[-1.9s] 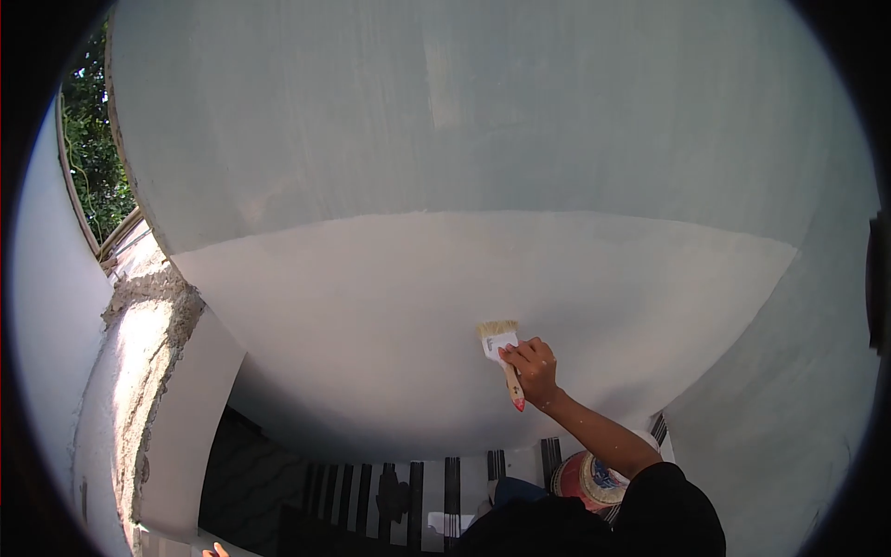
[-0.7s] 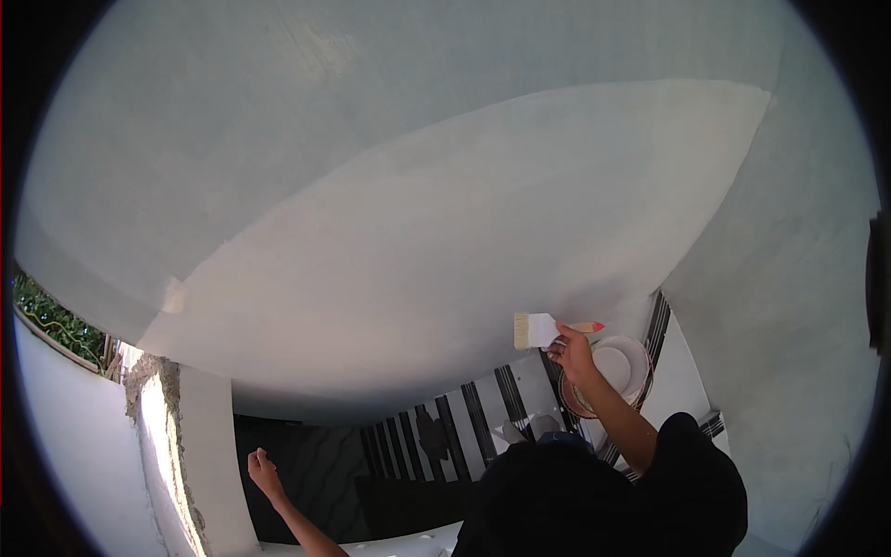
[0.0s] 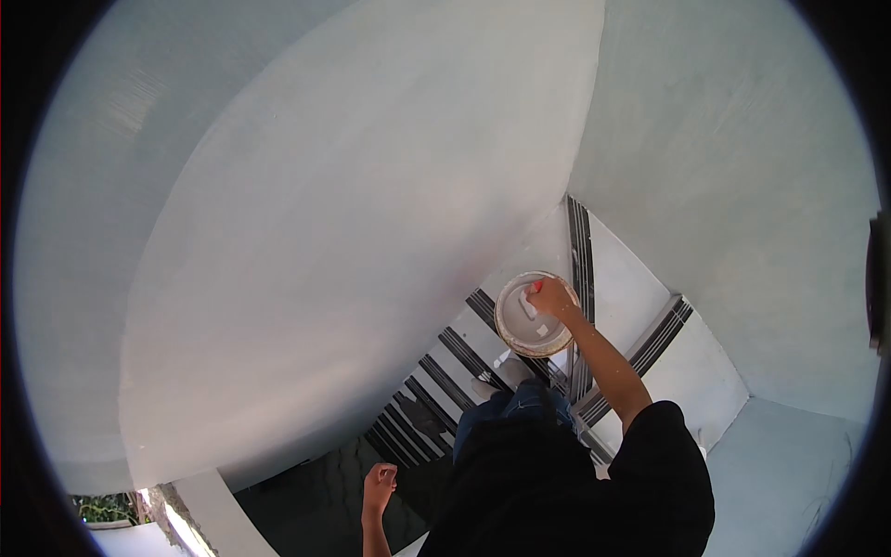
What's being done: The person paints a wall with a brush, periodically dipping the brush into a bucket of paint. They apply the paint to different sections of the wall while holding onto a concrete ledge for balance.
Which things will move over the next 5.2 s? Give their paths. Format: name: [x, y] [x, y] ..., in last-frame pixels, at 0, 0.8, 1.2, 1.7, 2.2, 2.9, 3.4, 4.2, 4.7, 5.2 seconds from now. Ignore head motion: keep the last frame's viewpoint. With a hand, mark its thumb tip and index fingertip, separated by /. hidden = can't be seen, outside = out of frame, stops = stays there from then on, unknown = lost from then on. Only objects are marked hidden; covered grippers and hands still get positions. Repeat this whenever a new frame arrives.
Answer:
wooden paintbrush with red tip: [530, 299] [531, 301] [531, 300] [550, 301] [565, 301] [565, 300] [567, 292] [309, 131] hidden hidden
left hand: [396, 466]/[398, 468] [447, 456]/[449, 466] [442, 458]/[451, 468] [427, 450]/[430, 458] [434, 425]/[433, 423] [375, 424]/[369, 422] [248, 527]/[249, 530] outside outside outside
right hand: [531, 295]/[532, 294] [531, 301]/[533, 297] [531, 299]/[533, 295] [549, 301]/[548, 295] [577, 297]/[573, 291] [573, 293]/[569, 286] [582, 288]/[576, 280] [350, 123]/[329, 123] unknown

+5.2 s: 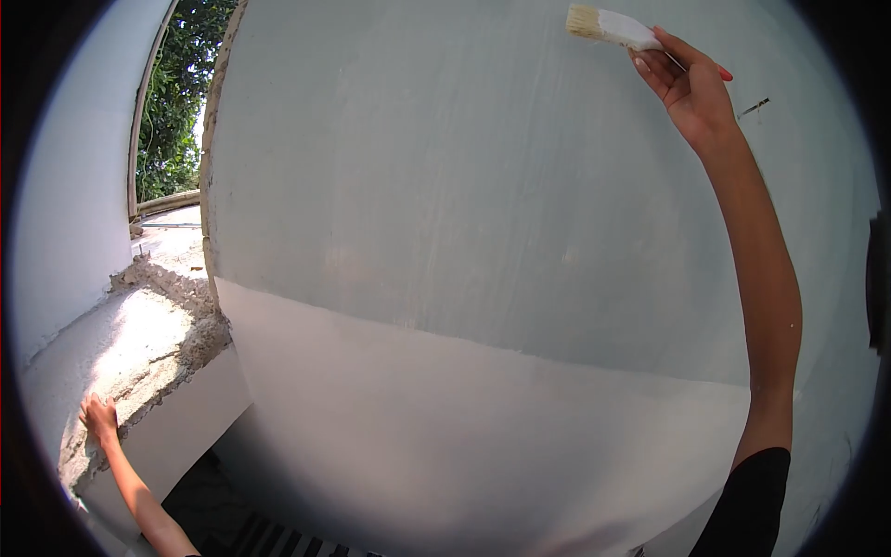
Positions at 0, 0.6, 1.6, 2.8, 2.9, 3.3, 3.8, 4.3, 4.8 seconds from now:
wooden paintbrush with red tip: [635, 33] outside outside outside outside outside outside outside outside
right hand: [660, 32]/[646, 30] outside outside outside outside outside [568, 5]/outside outside outside

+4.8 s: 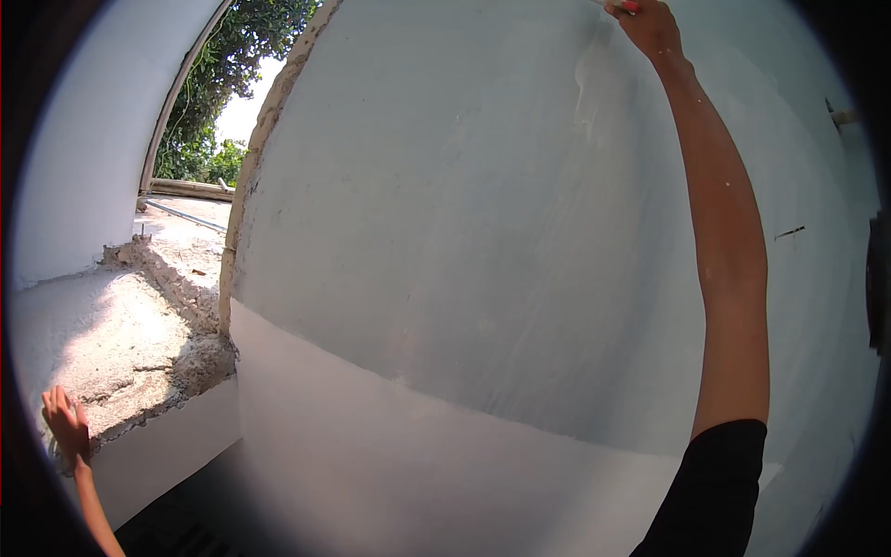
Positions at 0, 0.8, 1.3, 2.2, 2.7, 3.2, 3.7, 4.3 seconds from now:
wooden paintbrush with red tip: [618, 4] [590, 10] [586, 63] [586, 9] [616, 13] [657, 19] [553, 255] [636, 51]
right hand: [616, 7]/outside [591, 9]/[586, 2] [590, 67]/[585, 64] [586, 11]/[587, 3] [627, 11]/[623, 8] [655, 19]/[647, 18] [546, 271]/[537, 246] [633, 58]/[629, 45]

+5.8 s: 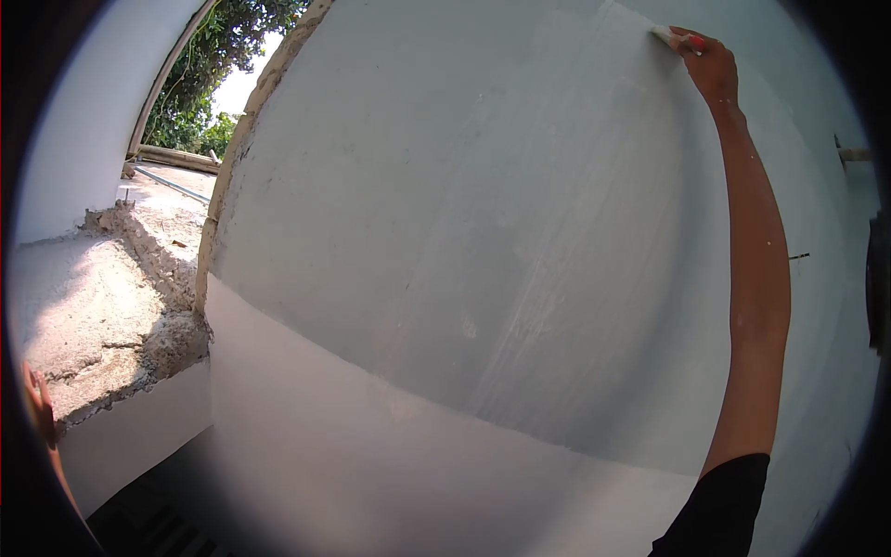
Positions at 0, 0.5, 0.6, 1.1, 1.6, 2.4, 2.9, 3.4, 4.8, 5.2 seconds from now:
wooden paintbrush with red tip: [677, 40] [593, 312] [535, 414] [595, 278] [685, 26] [668, 37] [605, 205] [470, 487] [489, 426] [462, 432]
right hand: [673, 40]/[674, 28] [589, 329]/[593, 323] [535, 431]/[536, 428] [603, 285]/[599, 269] [685, 29]/[684, 21] [667, 39]/[660, 28] [603, 218]/[596, 209] [475, 503]/[457, 495] [486, 454]/[475, 437] [461, 437]/[458, 426]

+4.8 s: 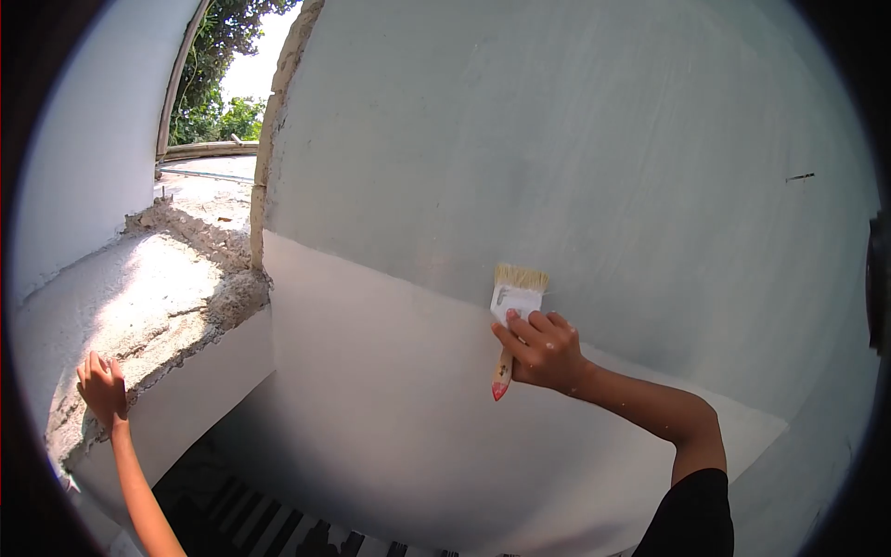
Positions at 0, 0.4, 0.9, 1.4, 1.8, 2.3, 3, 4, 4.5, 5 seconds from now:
wooden paintbrush with red tip: [512, 317] [490, 325] outside [506, 232] [467, 250] [514, 78] outside [561, 455] [572, 516] [578, 552]
left hand: [106, 363]/[100, 368] [107, 362]/[101, 368] [106, 363]/[100, 368] [107, 365]/[100, 368] [106, 364]/[100, 370] [97, 370]/[88, 365] [99, 370]/[86, 361] [202, 445]/[194, 442] unknown
right hand: [512, 343]/[501, 326] [489, 328]/[487, 320] outside [507, 260]/[498, 234] [468, 256]/[467, 246] outside outside [563, 455]/[556, 448] unknown

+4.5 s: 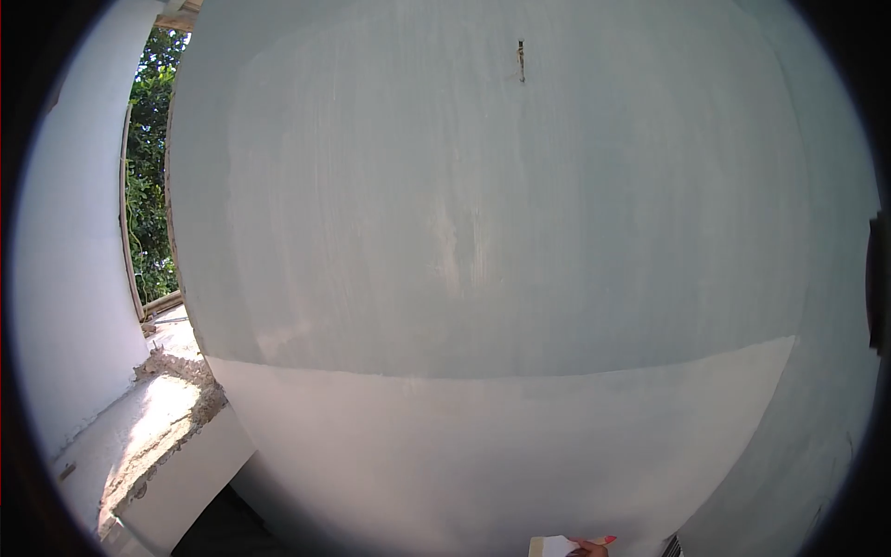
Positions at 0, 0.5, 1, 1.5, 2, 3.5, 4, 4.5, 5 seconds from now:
wooden paintbrush with red tip: [479, 532] outside [409, 352] [312, 105] [353, 412] [354, 361] [398, 391] [446, 451] [462, 464]

